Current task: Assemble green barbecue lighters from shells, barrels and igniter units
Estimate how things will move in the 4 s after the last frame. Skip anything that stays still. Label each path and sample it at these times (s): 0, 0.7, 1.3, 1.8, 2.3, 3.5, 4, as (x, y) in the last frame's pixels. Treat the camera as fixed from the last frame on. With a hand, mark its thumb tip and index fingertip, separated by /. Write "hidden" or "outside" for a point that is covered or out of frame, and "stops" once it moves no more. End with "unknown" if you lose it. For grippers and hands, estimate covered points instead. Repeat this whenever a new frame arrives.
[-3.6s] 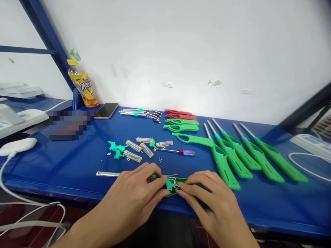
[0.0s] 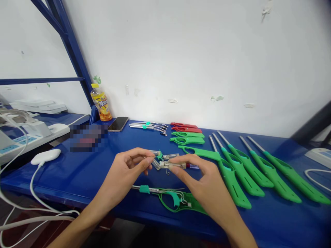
clear plastic fuel tank: (173, 165) (169, 169) (165, 171) (197, 166) (192, 182) (192, 185) (192, 179)
small white valve lever: (154, 159) (156, 166) (158, 171) (187, 164) (183, 181) (183, 186) (182, 179)
left hand: (158, 157)/(156, 159) (160, 165)/(153, 166) (161, 168)/(147, 171) (168, 187)/(178, 186) (168, 188)/(178, 185) (171, 190)/(181, 189) (175, 184)/(182, 184)
right hand: (173, 166)/(169, 164) (172, 170)/(169, 171) (178, 168)/(168, 170) (197, 170)/(193, 171) (188, 185)/(187, 187) (188, 188)/(194, 200) (185, 188)/(184, 186)

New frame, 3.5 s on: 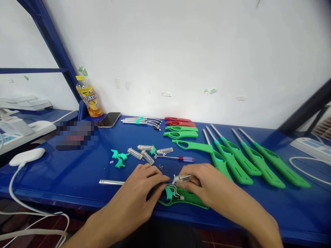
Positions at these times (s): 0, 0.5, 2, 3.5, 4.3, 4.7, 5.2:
left hand: (163, 184)/(174, 182) (167, 178)/(174, 177) (167, 179)/(174, 181) (167, 179)/(174, 182) stops
right hand: (180, 181)/(186, 192) (177, 181)/(176, 179) (178, 171)/(178, 183) (175, 172)/(173, 181) (175, 173)/(175, 187) (175, 175)/(175, 187) (173, 176)/(178, 191)

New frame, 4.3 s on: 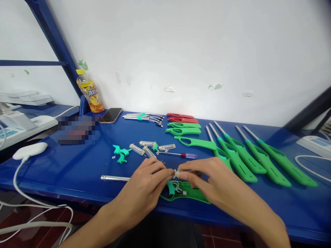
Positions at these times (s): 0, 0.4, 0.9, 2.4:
right hand: (178, 170)/(178, 183) (178, 171)/(178, 183) (176, 172)/(181, 187) (181, 177)/(179, 185)

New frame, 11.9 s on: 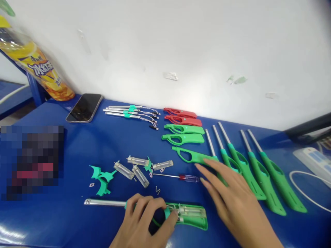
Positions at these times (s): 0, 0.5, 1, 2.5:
green lighter shell half: (195, 156) (198, 163) (174, 214) (175, 213)
right hand: (207, 183)/(197, 166) (212, 175)/(204, 160) (193, 223)/(181, 211) (195, 221)/(186, 208)

